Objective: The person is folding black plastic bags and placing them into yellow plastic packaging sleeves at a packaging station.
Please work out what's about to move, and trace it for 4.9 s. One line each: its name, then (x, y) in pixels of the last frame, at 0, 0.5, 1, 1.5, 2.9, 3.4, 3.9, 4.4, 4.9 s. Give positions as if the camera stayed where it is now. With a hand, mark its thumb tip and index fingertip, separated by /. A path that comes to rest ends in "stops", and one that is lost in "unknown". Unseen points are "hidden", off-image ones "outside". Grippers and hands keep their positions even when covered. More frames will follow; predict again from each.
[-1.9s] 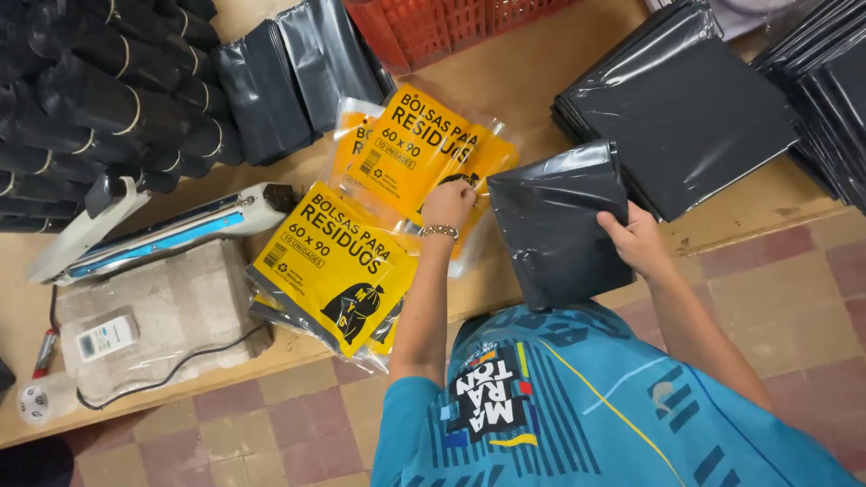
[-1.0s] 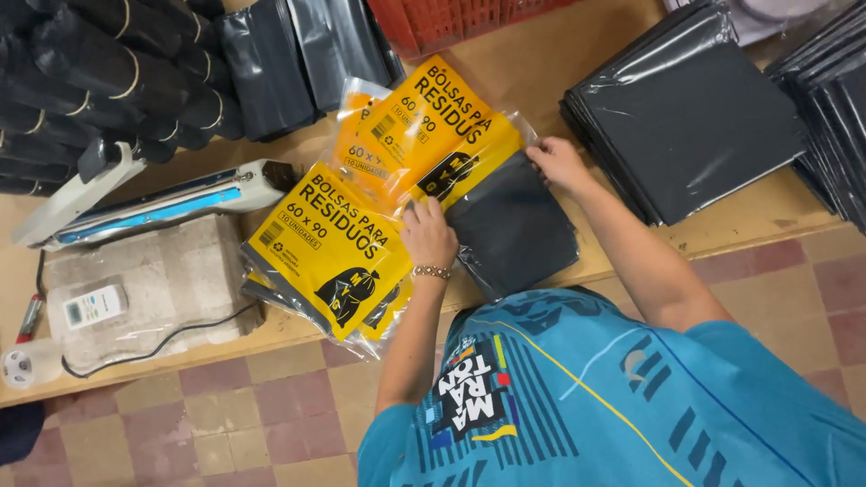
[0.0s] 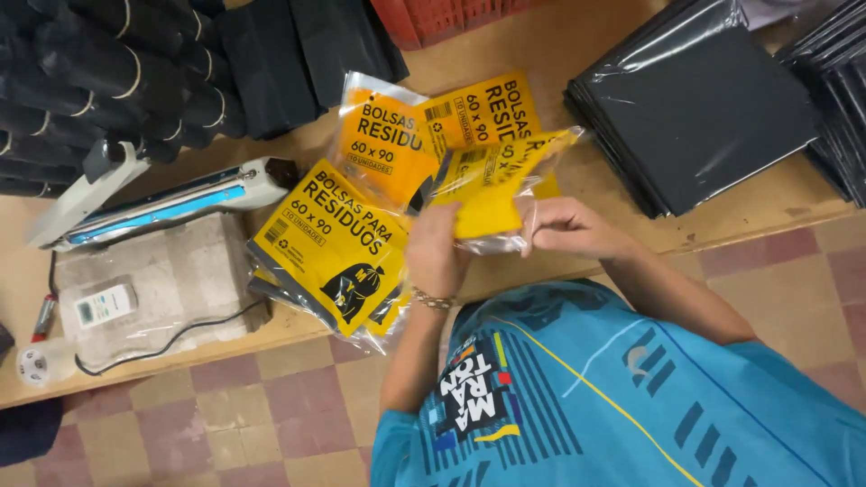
yellow printed packaging sleeve: (498, 187) (304, 243) (324, 237) stops
folded black plastic bags: (697, 108) (697, 108) (704, 102) (703, 107) (579, 231) (589, 238) (589, 214) (542, 234) (535, 226)
yellow printed packaging sleeve: (480, 119) (480, 119) (519, 138) (476, 130) (476, 116) (472, 128) (476, 124) (486, 121) (483, 130)
left hand: (469, 225)/(459, 201) (326, 268)/(332, 259) (508, 239)/(515, 199) (500, 198)/(489, 180) (503, 170)/(500, 164) (501, 167)/(501, 169) (502, 166)/(501, 166) (514, 175)/(514, 174) (456, 223)/(456, 218)
right hand: (530, 242)/(522, 254) (661, 163)/(682, 140) (653, 160)/(661, 136) (661, 158)/(659, 149) (595, 235)/(629, 194) (626, 227)/(624, 212) (633, 211)/(626, 191) (560, 187)/(573, 166) (559, 153)/(559, 157)

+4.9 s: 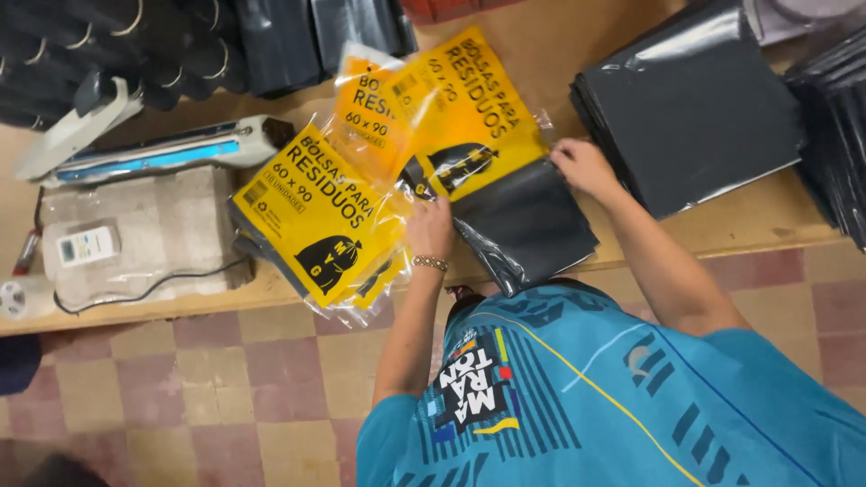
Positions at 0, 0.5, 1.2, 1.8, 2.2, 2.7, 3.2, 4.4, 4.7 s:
folded black plastic bags: (521, 223) (520, 254) hidden hidden hidden hidden hidden hidden hidden
yellow printed packaging sleeve: (463, 119) (524, 202) (345, 231) (350, 228) (357, 227) (359, 234) (365, 235) (342, 231) (364, 227)
pile of filled yellow packages: (322, 230) (322, 230) (322, 230) (350, 238) (356, 234) (358, 240) (361, 243) (340, 238) (344, 239)
left hand: (443, 214)/(443, 209) (468, 284)/(472, 277) (316, 189)/(322, 162) (292, 184)/(282, 172) (308, 192)/(297, 175) (310, 216)/(294, 197) (326, 204)/(306, 183) (288, 215)/(276, 191) (259, 257)/(272, 250)
right hand: (550, 152)/(550, 157) (602, 206)/(608, 211) (328, 267)/(351, 286) (396, 257)/(419, 252) (374, 263)/(395, 265) (382, 272)/(392, 279) (359, 280)/(385, 298) (333, 268)/(351, 269) (379, 264)/(376, 252)

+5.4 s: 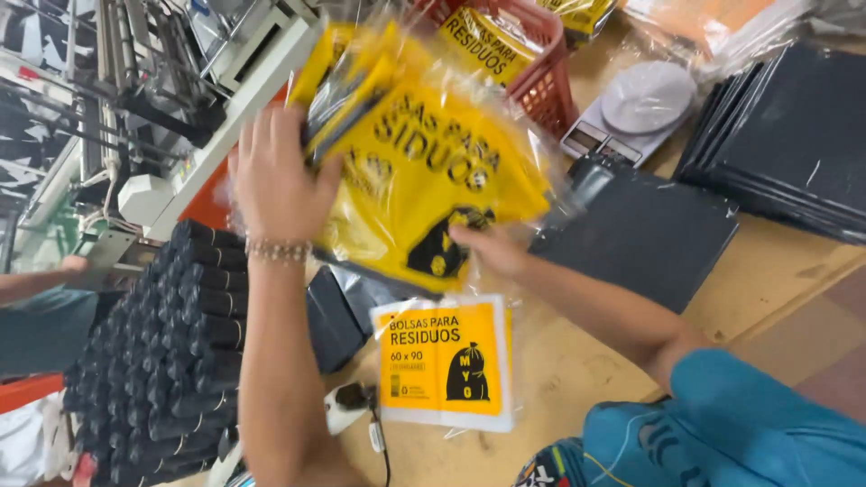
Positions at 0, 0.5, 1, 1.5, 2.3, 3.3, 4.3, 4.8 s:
yellow printed packaging sleeve: (426, 169) (434, 74) hidden hidden hidden hidden hidden hidden
pile of filled yellow packages: (406, 156) (433, 83) hidden hidden hidden hidden hidden hidden
folded black plastic bags: (643, 237) (643, 237) (649, 218) (586, 341) (589, 326) (588, 335) (534, 371) (560, 377)
yellow printed packaging sleeve: (441, 361) (441, 361) (441, 361) (441, 361) (438, 348) (437, 349) (427, 354) (490, 361)
left hand: (344, 160)/(303, 123) (416, 265)/(408, 237) (537, 379)/(532, 369) (534, 349)/(528, 338) (494, 353)/(487, 352) (486, 343)/(488, 345) (497, 404)/(468, 409) (542, 450)/(532, 444)
right hand: (430, 225)/(438, 234) (532, 240)/(540, 228) (602, 272)/(593, 260) (571, 333)/(548, 279) (593, 306)/(586, 301) (594, 315)/(589, 309) (488, 304)/(489, 301) (579, 340)/(588, 343)

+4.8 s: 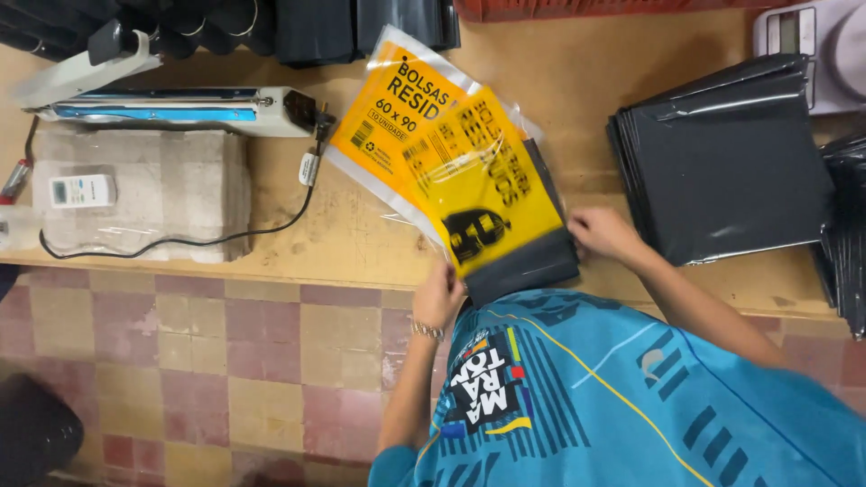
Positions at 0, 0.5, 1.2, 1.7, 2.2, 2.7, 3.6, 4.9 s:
folded black plastic bags: (525, 243) (433, 208) hidden hidden hidden hidden hidden hidden
yellow printed packaging sleeve: (484, 189) (489, 194) (335, 241) (355, 250) stops
folded black plastic bags: (724, 162) (724, 162) (724, 162) (722, 166) (596, 217) (577, 230) (586, 215) (524, 241)
yellow printed packaging sleeve: (406, 115) (406, 115) (406, 115) (406, 115) (406, 115) (406, 115) (433, 133) (478, 193)
left hand: (461, 282)/(455, 273) (470, 266)/(468, 239) (381, 271)/(373, 261) (492, 233)/(486, 217) (529, 215)/(511, 174) (526, 177)/(519, 184) (482, 169)/(480, 172) (464, 281)/(461, 275)
right hand: (568, 227)/(570, 234) (506, 259)/(504, 275) (650, 203)/(665, 169) (654, 204)/(656, 181) (538, 259)/(532, 246) (547, 240)/(558, 204) (630, 199)/(629, 201) (554, 194)/(570, 202)

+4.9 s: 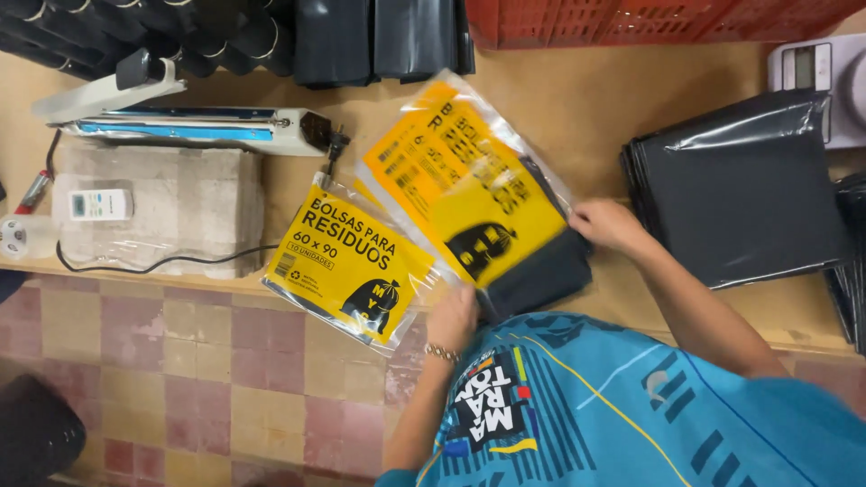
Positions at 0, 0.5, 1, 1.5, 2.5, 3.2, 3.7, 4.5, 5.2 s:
folded black plastic bags: (534, 264) (448, 244) hidden hidden hidden hidden hidden hidden hidden
yellow printed packaging sleeve: (490, 216) (511, 232) (326, 281) (345, 275) stops
folded black plastic bags: (737, 189) (737, 189) (737, 189) (746, 196) (567, 245) (623, 249) (610, 265) (548, 264) (533, 263)
yellow printed packaging sleeve: (433, 146) (433, 146) (433, 146) (433, 146) (433, 146) (465, 173) (470, 161) (466, 169) (476, 184)
left hand: (473, 302)/(471, 296) (510, 293)/(498, 262) (336, 331)/(332, 305) (415, 277)/(395, 265) (477, 234)/(477, 214) (520, 230)/(513, 225) (523, 207)/(518, 202) (504, 207)/(507, 205) (465, 281)/(463, 272)
right hand: (566, 219)/(581, 227) (534, 289)/(540, 302) (670, 242)/(683, 206) (686, 231)/(686, 209) (619, 244)/(615, 245) (663, 262)/(662, 254) (651, 274)/(653, 267) (562, 245)/(559, 235) (567, 200)/(578, 211)

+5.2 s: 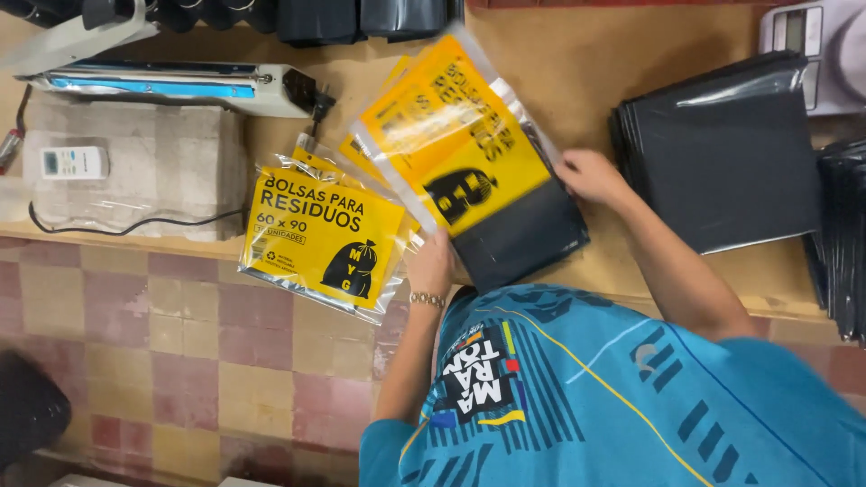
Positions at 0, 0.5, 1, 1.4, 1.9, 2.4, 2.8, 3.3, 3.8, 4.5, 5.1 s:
folded black plastic bags: (517, 233) (431, 191) hidden hidden hidden hidden hidden hidden hidden hidden hidden
yellow printed packaging sleeve: (460, 149) (486, 194) (317, 229) (322, 228) stops
folded black plastic bags: (720, 156) (720, 156) (720, 156) (720, 156) (720, 166) (623, 238) (635, 215) (589, 239) (580, 254) (572, 256) (569, 249)
left hand: (448, 249)/(446, 240) (497, 283)/(462, 225) (296, 282)/(280, 278) (381, 237)/(367, 235) (555, 199)/(561, 193) (562, 222)/(570, 212) (487, 231)/(483, 215) (505, 173)/(499, 179) (500, 179)/(495, 172) (495, 182)/(489, 176) (491, 184)/(489, 173)
right hand: (552, 167)/(562, 179) (529, 216)/(527, 229) (643, 208)/(671, 165) (661, 211)/(674, 192) (661, 208)/(658, 186) (644, 230)/(687, 171) (681, 213)/(685, 211) (631, 239)/(634, 245) (618, 253)/(619, 254) (610, 253)/(612, 254) (605, 241)/(606, 246)

